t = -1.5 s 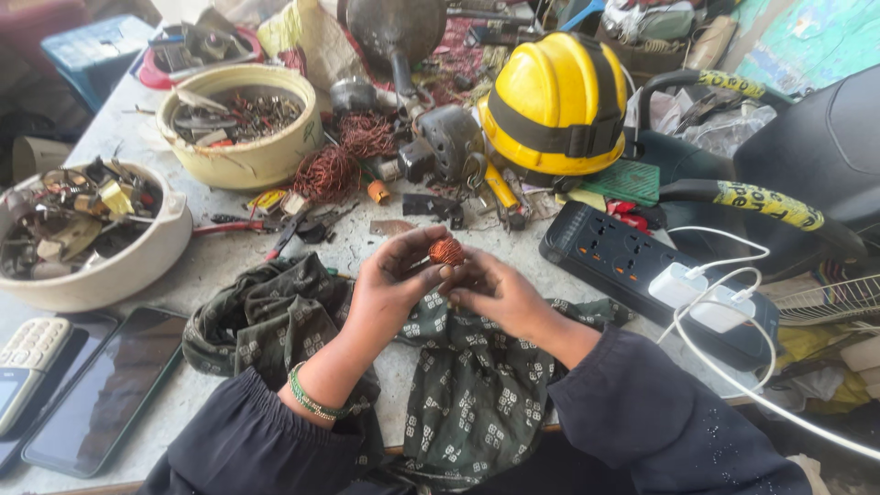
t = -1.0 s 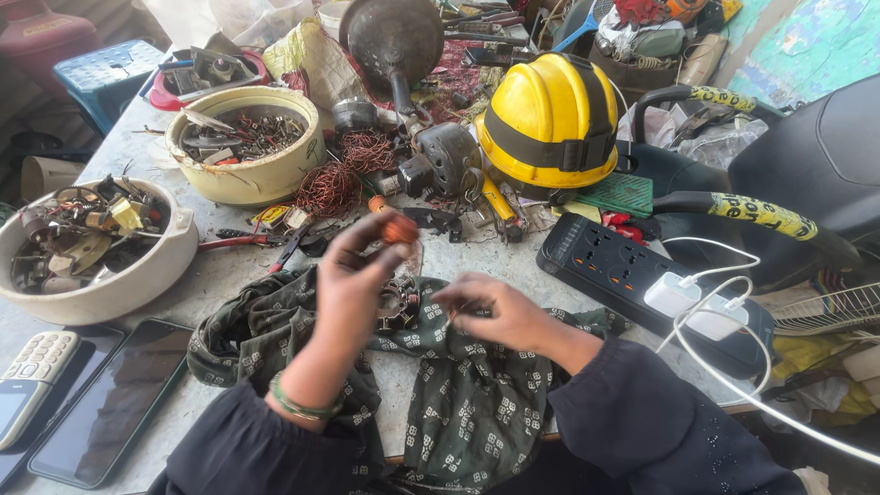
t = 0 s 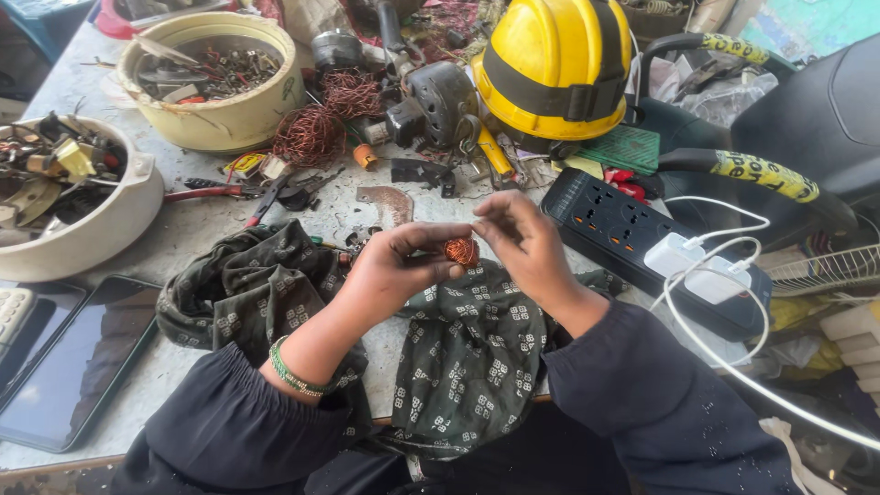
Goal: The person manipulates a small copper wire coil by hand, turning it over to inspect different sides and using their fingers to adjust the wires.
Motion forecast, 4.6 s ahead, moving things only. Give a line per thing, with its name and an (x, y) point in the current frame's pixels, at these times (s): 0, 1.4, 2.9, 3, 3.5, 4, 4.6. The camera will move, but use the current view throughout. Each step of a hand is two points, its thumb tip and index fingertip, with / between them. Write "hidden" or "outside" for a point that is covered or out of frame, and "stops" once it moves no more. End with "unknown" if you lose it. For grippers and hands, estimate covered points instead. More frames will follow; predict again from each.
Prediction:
small copper wire coil: (461, 252) (437, 214) (451, 232) (455, 232) (452, 243) (473, 218) (445, 267)
small pale plastic bobbin piece: hidden hidden (453, 211) (449, 210) (430, 215) (440, 240) (425, 226)
left hand: (452, 272)/(463, 233) (432, 232)/(427, 197) (453, 258)/(450, 201) (452, 259)/(446, 199) (428, 231)/(426, 202) (438, 254)/(449, 231) (430, 232)/(426, 211)
right hand: (481, 227)/(481, 214) (446, 263)/(436, 253) (466, 242)/(464, 207) (472, 237)/(465, 203) (473, 244)/(465, 213) (493, 215)/(491, 200) (457, 283)/(445, 266)

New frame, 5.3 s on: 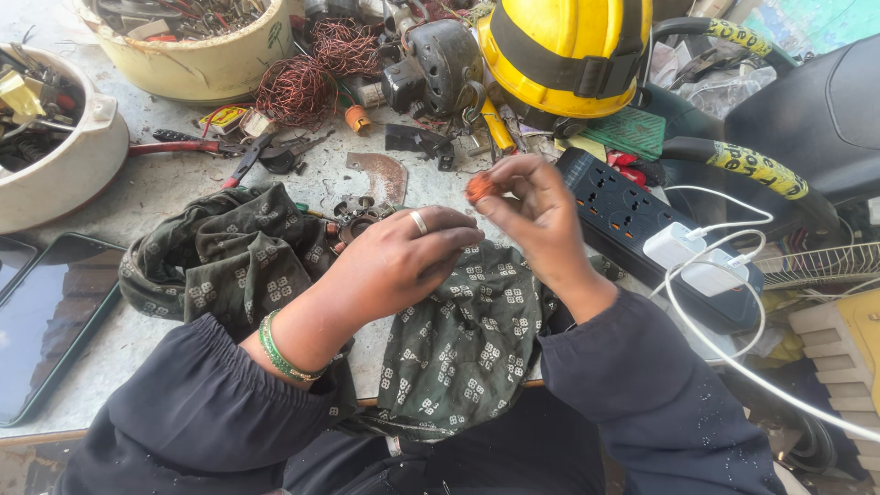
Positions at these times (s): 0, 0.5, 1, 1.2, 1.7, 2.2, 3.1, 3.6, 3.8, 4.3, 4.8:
small copper wire coil: (481, 188) (460, 217) (469, 190) (454, 212) (469, 209) (455, 216) (498, 194) hidden hidden hidden hidden
small pale plastic bobbin piece: (435, 207) (440, 210) (442, 215) (443, 216) (445, 220) (429, 217) (463, 239) (415, 184) (393, 169) (459, 277) hidden
left hand: (455, 263)/(479, 237) (429, 214)/(443, 192) (460, 278)/(485, 257) (431, 239)/(445, 212) (438, 248)/(444, 218) (440, 236)/(437, 210) (452, 258)/(462, 237) (421, 195)/(416, 168) (401, 183)/(398, 160) (467, 296)/(481, 277) (452, 227)/(449, 162)
right hand: (484, 204)/(499, 177) (480, 219)/(474, 198) (476, 200)/(480, 181) (459, 223)/(455, 203) (495, 202)/(486, 182) (477, 213)/(453, 197) (483, 203)/(482, 176) (442, 253)/(426, 252) (461, 245)/(458, 238) (518, 186)/(507, 181) (462, 232)/(449, 184)

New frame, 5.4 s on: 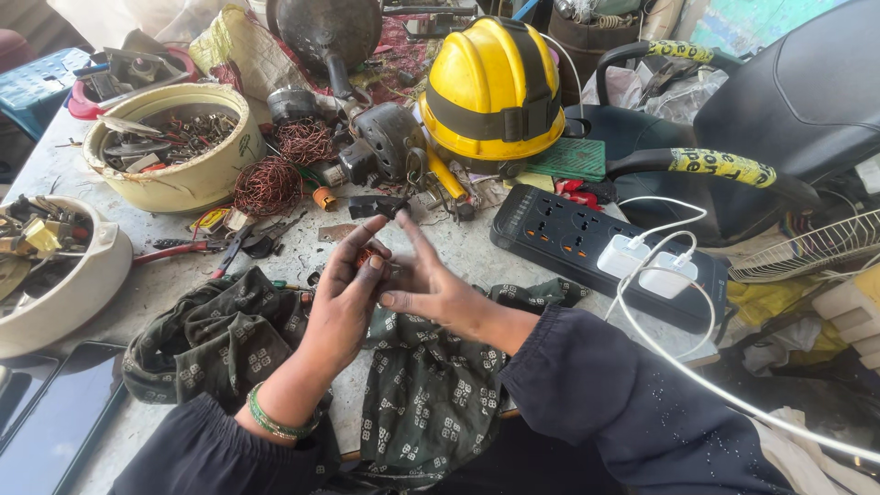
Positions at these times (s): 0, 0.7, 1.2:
small copper wire coil: (371, 257) (359, 254) (412, 291)
left hand: (377, 262)/(379, 222) (372, 268)/(368, 232) (408, 316)/(413, 275)
right hand: (391, 301)/(402, 214) (429, 263)/(421, 254) (418, 263)/(412, 256)

